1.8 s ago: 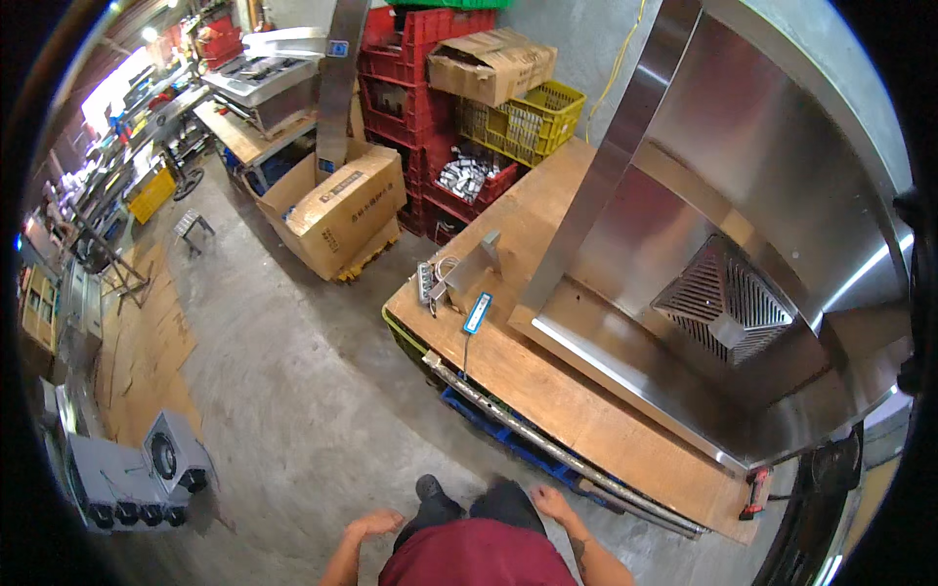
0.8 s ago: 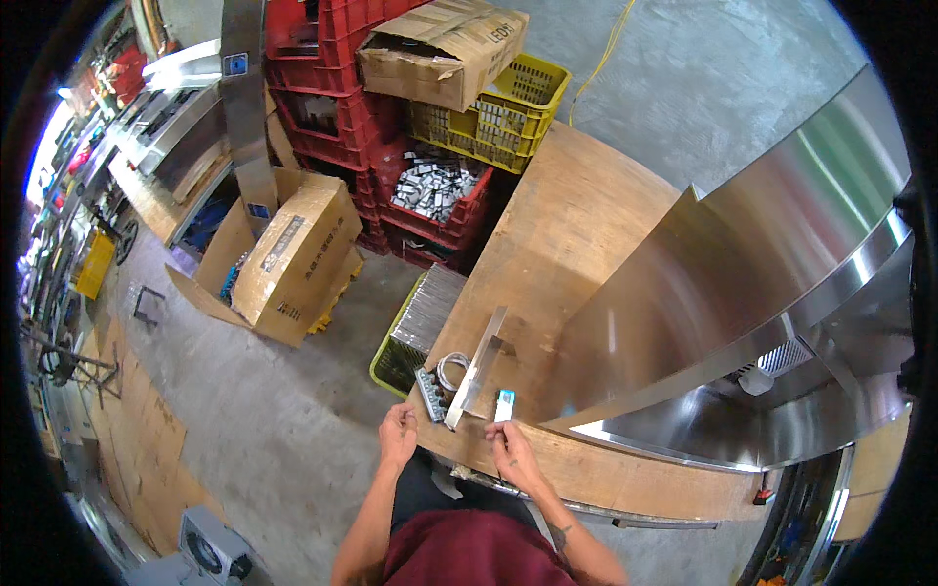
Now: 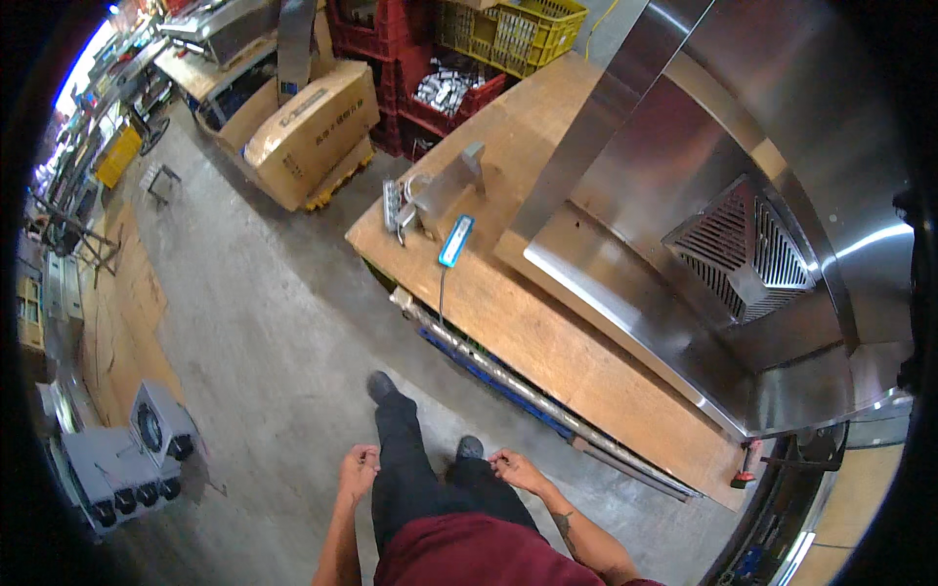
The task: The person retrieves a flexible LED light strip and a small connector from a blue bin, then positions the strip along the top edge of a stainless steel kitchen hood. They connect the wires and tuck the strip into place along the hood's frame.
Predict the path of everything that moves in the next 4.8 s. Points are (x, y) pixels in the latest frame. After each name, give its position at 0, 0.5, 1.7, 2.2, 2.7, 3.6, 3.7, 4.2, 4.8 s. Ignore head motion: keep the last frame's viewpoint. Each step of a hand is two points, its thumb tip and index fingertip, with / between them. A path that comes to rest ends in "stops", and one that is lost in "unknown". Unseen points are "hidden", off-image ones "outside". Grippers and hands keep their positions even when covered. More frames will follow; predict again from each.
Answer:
yellow-handled pliers: hidden hidden hidden (535, 390) (512, 380) (507, 379) (506, 379) (501, 386) (523, 460)
left hand: (372, 449)/(376, 450) (419, 443)/(420, 433) (464, 351)/(456, 332) (474, 353)/(456, 323) (474, 354)/(456, 323) (471, 355)/(454, 322) (472, 355)/(454, 321) (472, 349)/(457, 319) (466, 358)/(455, 326)
right hand: (496, 462)/(491, 460) (521, 508)/(522, 507) (508, 384)/(513, 381) (535, 393)/(533, 388) (508, 382)/(511, 373) (511, 384)/(509, 377) (508, 384)/(510, 376) (501, 390)/(507, 380) (515, 468)/(519, 464)

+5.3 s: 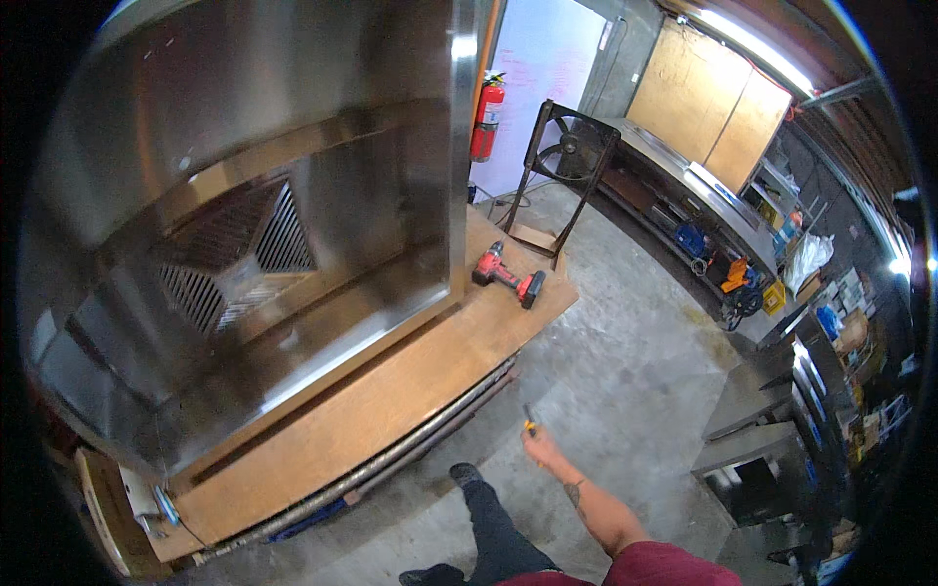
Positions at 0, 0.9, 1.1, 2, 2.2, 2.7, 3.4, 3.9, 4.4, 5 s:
yellow-handled pliers: (529, 423) (549, 303) (552, 301) (557, 291) stops
folded stainless steel bracket: (142, 498) (142, 498) (142, 498) (142, 498) (142, 498) (142, 498) (156, 477) (163, 482) (157, 485) (155, 492)
blue and white power strip: (166, 505) (166, 505) (166, 505) (166, 505) (166, 505) (161, 493) (185, 499) stops
right hand: (525, 430)/(532, 435) (552, 304)/(557, 300) (561, 303)/(565, 298) (379, 508)/(367, 511) (323, 542)/(313, 543) (159, 510)/(159, 502) (150, 491)/(162, 477) (160, 489)/(168, 487) (158, 495)/(155, 479) (174, 549)/(176, 544)

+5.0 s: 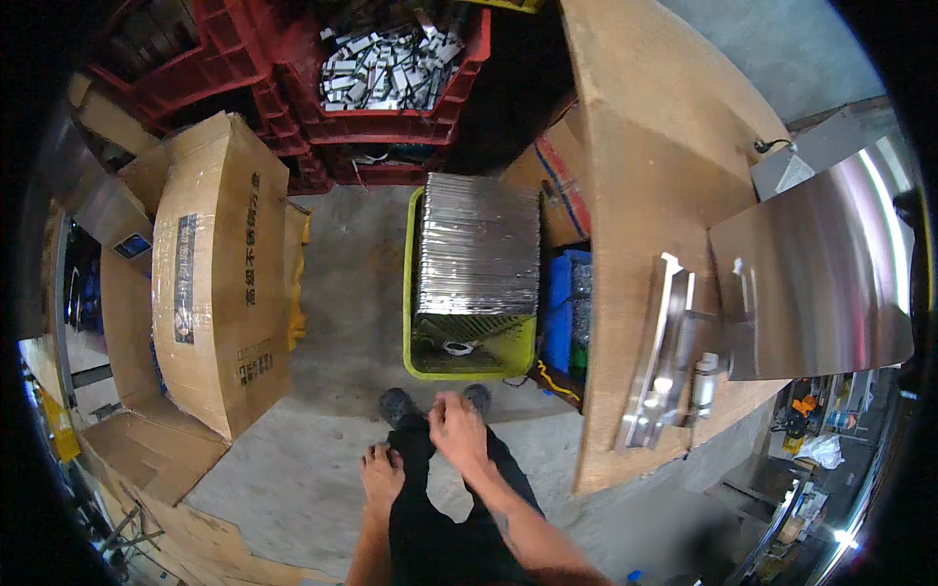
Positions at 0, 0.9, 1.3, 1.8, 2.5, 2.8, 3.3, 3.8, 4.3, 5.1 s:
blue push-button switch module with white cable: (459, 347) (443, 354) (434, 352) (396, 499) (751, 540) (770, 494) (825, 448) (828, 426) (807, 470) (745, 566)
left hand: (399, 452)/(389, 446) (369, 464)/(358, 466) (391, 475)/(377, 470) (327, 450)/(357, 438) (751, 518)/(746, 514) (761, 476)/(749, 467) (827, 445)/(832, 431) (827, 427)/(827, 412) (811, 459)/(806, 455) (753, 580)/(749, 572)
right hand: (438, 410)/(445, 398) (441, 371)/(441, 366) (427, 379)/(427, 374) (493, 582)/(478, 569) (770, 540)/(775, 529) (795, 499)/(796, 488) (829, 438)/(824, 431) (835, 414)/(829, 411) (821, 446)/(814, 443) (764, 538)/(758, 529)

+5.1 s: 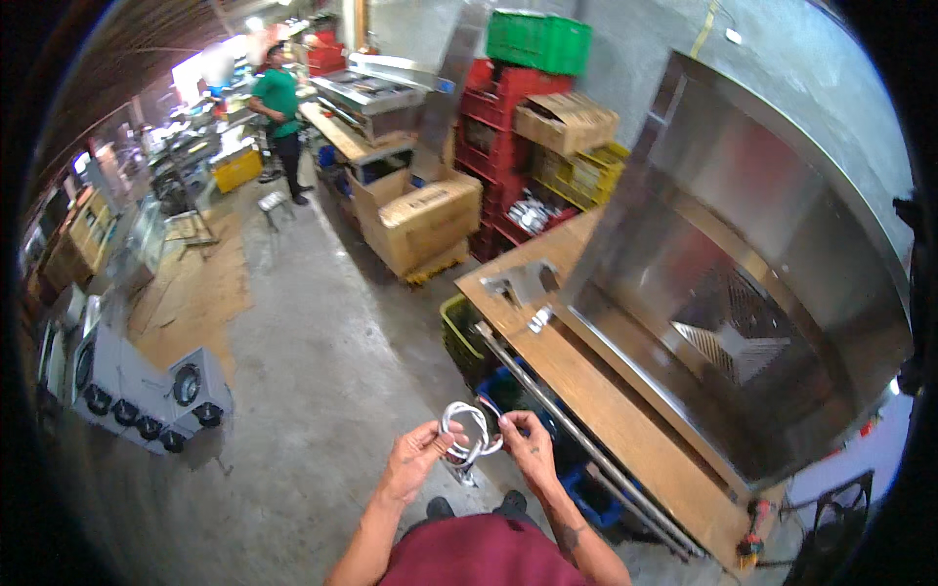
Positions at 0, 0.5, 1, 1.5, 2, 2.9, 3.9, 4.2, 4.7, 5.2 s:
blue push-button switch module with white cable: (463, 460) (438, 457) (463, 448) (429, 438) (436, 437) (438, 477) (497, 433) (484, 422) (462, 418) (447, 422)
left hand: (454, 439)/(462, 433) (424, 431)/(432, 422) (452, 426)/(448, 417) (415, 438)/(415, 423) (406, 440)/(404, 414) (428, 422)/(439, 423) (480, 421)/(490, 412) (472, 418)/(478, 403) (450, 421)/(453, 406) (426, 409)/(428, 399)
right hand: (507, 424)/(510, 420) (460, 430)/(456, 424) (468, 422)/(465, 417) (497, 399)/(484, 392) (497, 381)/(489, 379) (488, 386)/(482, 383) (505, 409)/(497, 405) (502, 421)/(501, 411) (485, 433)/(480, 414) (499, 454)/(495, 442)

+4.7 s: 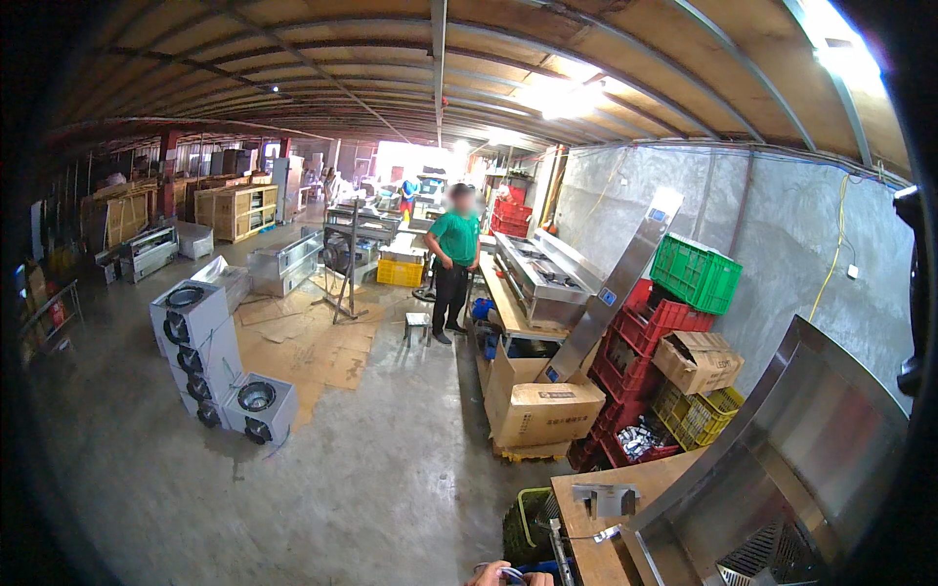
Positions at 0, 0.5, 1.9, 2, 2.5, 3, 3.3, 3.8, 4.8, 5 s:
blue push-button switch module with white cable: (510, 576) (495, 573) (550, 568) (548, 570) (508, 585) (454, 584) (436, 584) (403, 545) (480, 548) (485, 547)
left hand: (498, 574)/(507, 565) (478, 558)/(483, 552) outside outside outside outside/(460, 585) outside (406, 546)/(416, 529) (460, 559)/(466, 517) (465, 562)/(475, 525)
right hand: outside/(527, 579) outside (708, 506)/(697, 504) (710, 510)/(698, 507) (736, 519)/(719, 518) (747, 483)/(729, 485) (737, 483)/(720, 484) (646, 541)/(634, 542) (496, 568)/(508, 536) (495, 569)/(508, 538)

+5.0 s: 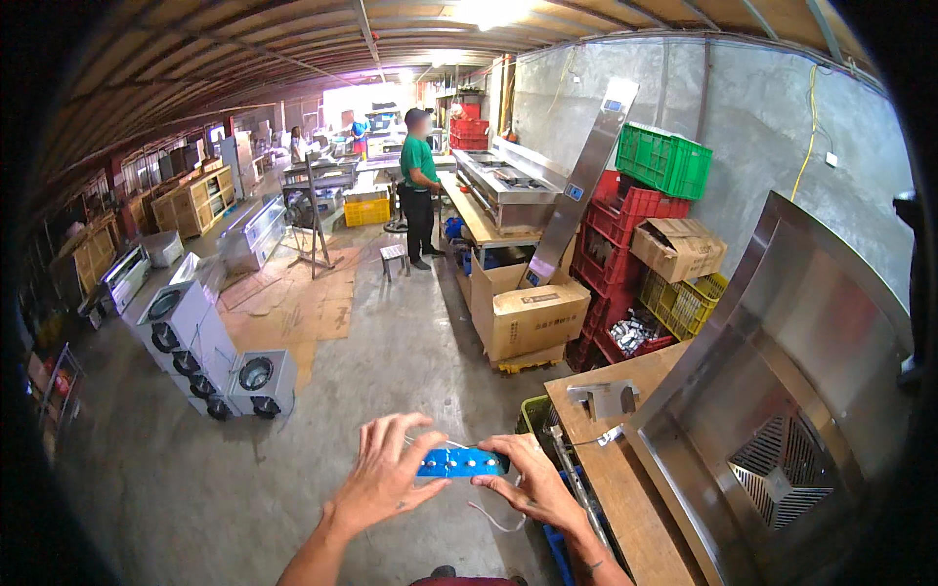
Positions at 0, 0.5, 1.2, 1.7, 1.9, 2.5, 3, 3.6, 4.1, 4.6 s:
blue push-button switch module with white cable: (460, 463) (461, 405) (389, 376) (526, 368) (721, 331) (828, 311) (837, 311) (839, 309) (838, 299) (866, 287)
left hand: (444, 482)/(442, 439) (466, 421)/(453, 389) (379, 372)/(378, 367) (536, 378)/(527, 363) (759, 364)/(734, 326) (865, 345)/(846, 314) (872, 340)/(856, 306) (873, 336)/(858, 306) (874, 329)/(858, 299) (877, 305)/(856, 278)
right hand: (477, 485)/(484, 449) (500, 466)/(504, 448) (538, 512)/(540, 517) (817, 336)/(811, 326) unknown

